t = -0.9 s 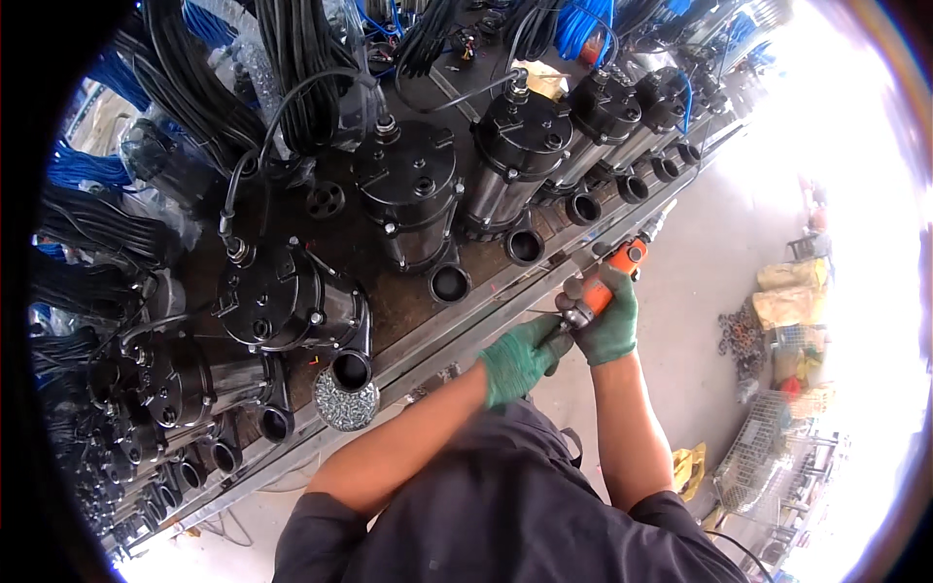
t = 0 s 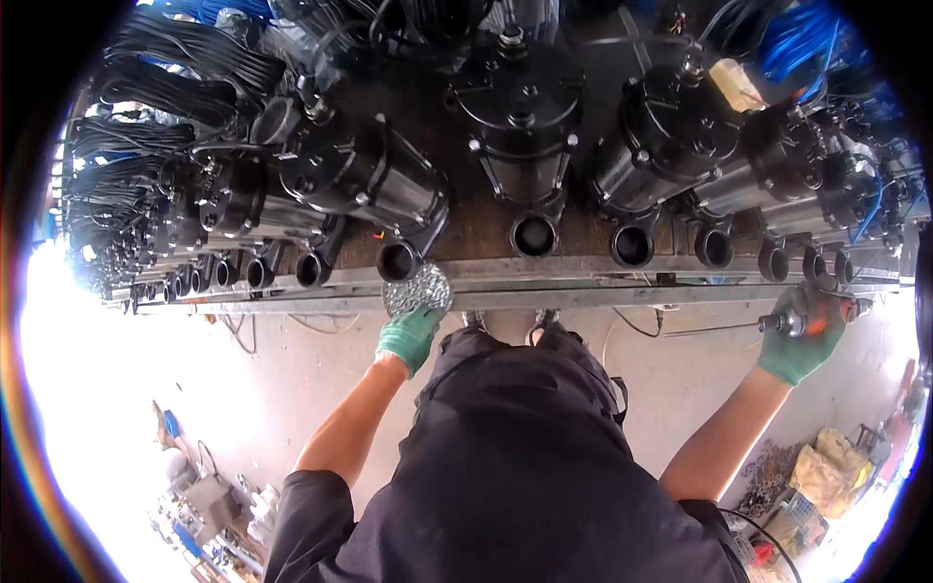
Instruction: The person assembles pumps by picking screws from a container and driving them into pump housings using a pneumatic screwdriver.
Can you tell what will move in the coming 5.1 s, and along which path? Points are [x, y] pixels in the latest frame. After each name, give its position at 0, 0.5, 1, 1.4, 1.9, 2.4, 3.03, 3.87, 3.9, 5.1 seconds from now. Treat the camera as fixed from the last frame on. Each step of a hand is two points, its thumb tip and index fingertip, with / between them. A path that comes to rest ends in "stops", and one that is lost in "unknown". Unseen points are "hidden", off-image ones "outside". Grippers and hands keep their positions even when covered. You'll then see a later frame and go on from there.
orange pneumatic screwdriver: [819, 316] [811, 352] [798, 415] [805, 377] [816, 356] [814, 346] [808, 342] [811, 254] [806, 249] [772, 240]
round container of screws: [417, 293] [444, 284] stops
left hand: [432, 328]/[439, 313] [470, 313]/[470, 304] [473, 311]/[475, 300] [466, 307]/[469, 297] [457, 310]/[456, 301] [458, 302]/[466, 283] [457, 306]/[473, 296] [527, 281]/[538, 271] [532, 281]/[545, 270] [533, 284]/[553, 285]
right hand: [841, 302]/[831, 277] [835, 333]/[826, 312] [828, 393]/[819, 371] [825, 361]/[819, 338] [833, 349]/[831, 320] [840, 335]/[836, 301] [837, 328]/[837, 281] [840, 231]/[836, 194] [836, 220]/[831, 185] [805, 212]/[798, 169]

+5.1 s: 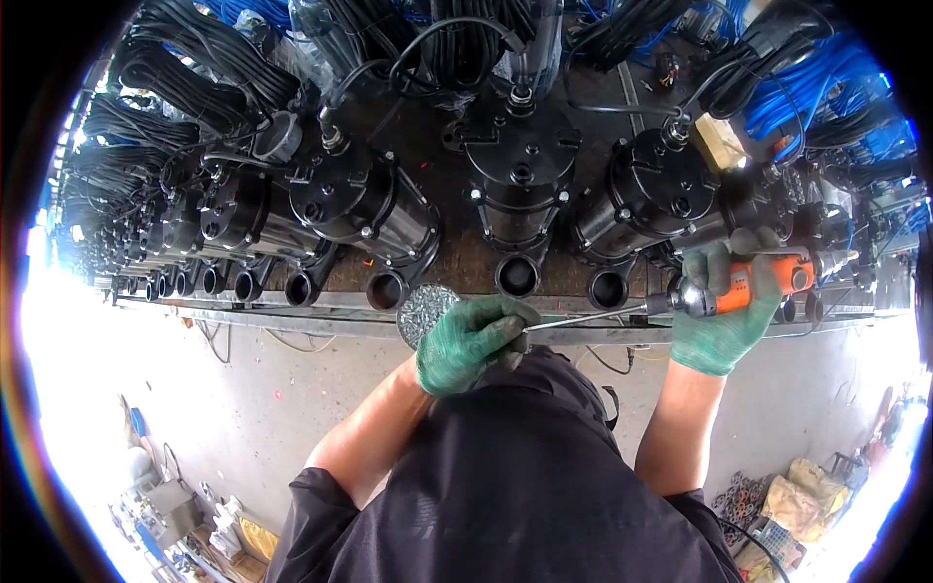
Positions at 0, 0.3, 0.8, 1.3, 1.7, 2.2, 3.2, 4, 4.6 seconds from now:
orange pneumatic screwdriver: [732, 287] [706, 276] [616, 254] [598, 244] [576, 237] [563, 231] [557, 224] [555, 219] [664, 246]
small silver screw: [522, 331] [525, 312] hidden hidden hidden hidden hidden hidden hidden
left hand: [517, 320]/[534, 322] [520, 321]/[530, 302] [518, 261]/[527, 248] [518, 257]/[520, 248] [523, 257]/[516, 251] [529, 269]/[512, 259] [527, 263]/[510, 255] [477, 284]/[474, 276] [457, 319]/[456, 307]
right hand: [763, 264]/[761, 225] [731, 260]/[726, 222] [585, 266]/[618, 216] [559, 259]/[592, 205] [542, 258]/[567, 199] [531, 245]/[546, 209] [528, 248]/[537, 202] [524, 241]/[538, 190] [672, 241]/[688, 195]

